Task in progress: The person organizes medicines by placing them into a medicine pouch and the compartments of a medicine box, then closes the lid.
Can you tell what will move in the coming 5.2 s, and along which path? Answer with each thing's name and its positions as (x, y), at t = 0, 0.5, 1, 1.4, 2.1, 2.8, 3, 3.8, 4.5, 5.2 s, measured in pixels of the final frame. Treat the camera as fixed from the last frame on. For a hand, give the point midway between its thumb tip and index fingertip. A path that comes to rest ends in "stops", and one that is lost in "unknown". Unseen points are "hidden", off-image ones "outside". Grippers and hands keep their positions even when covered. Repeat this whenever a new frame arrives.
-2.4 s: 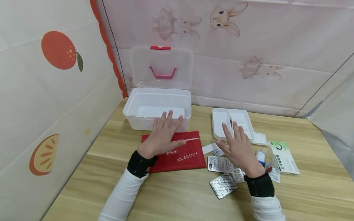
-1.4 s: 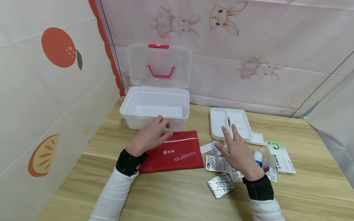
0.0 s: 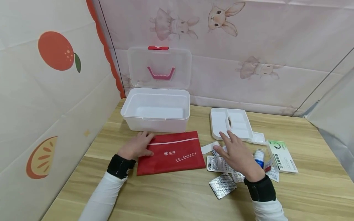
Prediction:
red zippered medicine pouch: (171, 153) (172, 153) (175, 151) (177, 148) (177, 147) (179, 147) (179, 147) (182, 155) (181, 158) (187, 146)
left hand: (152, 145) (151, 140) (154, 138) (155, 135) (156, 134) (156, 133) (155, 132) (158, 136) (168, 134) (177, 165)
right hand: (214, 141) (207, 146) (198, 153) (202, 143) (204, 143) (206, 143) (206, 143) (197, 164) (188, 184) (184, 172)

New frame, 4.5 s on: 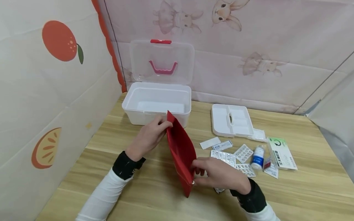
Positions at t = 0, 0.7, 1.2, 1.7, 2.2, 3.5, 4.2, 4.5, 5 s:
red zippered medicine pouch: (181, 152) (189, 141) (193, 131) (191, 133) (195, 130) stops
blister pack of green and white capsules: (223, 158) (223, 158) (223, 158) (223, 158) (223, 158) (220, 144) (227, 124) (229, 123) (226, 119)
left hand: (169, 129) (178, 159) (183, 161) (180, 158) (174, 152) (177, 154) stops
right hand: (188, 178) (184, 166) (186, 155) (193, 153) (200, 146) (222, 149) (232, 125) (231, 124) (226, 123)

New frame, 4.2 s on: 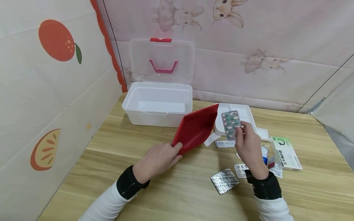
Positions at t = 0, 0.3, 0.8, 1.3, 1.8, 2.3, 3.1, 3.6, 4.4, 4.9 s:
blister pack of green and white capsules: (231, 125) (233, 124) (230, 121) (215, 124) (202, 128) (197, 131) (195, 134) (197, 135) (190, 145) (192, 148)
left hand: (178, 155) (178, 155) (179, 156) (180, 156) (180, 156) (181, 157) (181, 158) stops
right hand: (235, 125) (234, 124) (229, 123) (214, 122) (199, 127) (194, 130) (189, 134) (190, 136) (190, 139) (190, 139)

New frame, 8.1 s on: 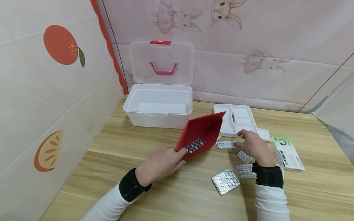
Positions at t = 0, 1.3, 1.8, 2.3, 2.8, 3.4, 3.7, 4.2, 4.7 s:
small silver pill blister pack: (245, 157) (243, 154) (242, 154) (242, 150) (245, 147) (254, 124) (255, 123) (238, 123) (217, 123)
right hand: (233, 140) (243, 150) (241, 153) (239, 146) (241, 148) (249, 122) (252, 114) (232, 118) (212, 124)

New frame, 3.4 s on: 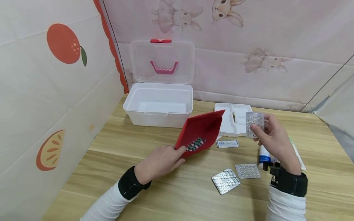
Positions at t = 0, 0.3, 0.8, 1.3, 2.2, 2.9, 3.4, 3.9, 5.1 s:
small silver pill blister pack: (255, 124) (256, 124) (236, 123) (216, 124) (209, 124) (208, 126) (205, 130) (203, 133) (193, 139)
right hand: (250, 121) (253, 114) (232, 117) (213, 124) (201, 130) (199, 134) (196, 138) (194, 140) (195, 142)

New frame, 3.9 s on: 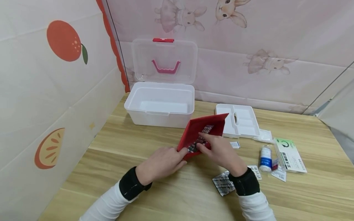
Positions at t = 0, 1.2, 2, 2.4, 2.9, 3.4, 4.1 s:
small silver pill blister pack: (204, 134) (195, 140) stops
right hand: (195, 140) (196, 143) (198, 145) (198, 141) (200, 139) (211, 132) (218, 139)

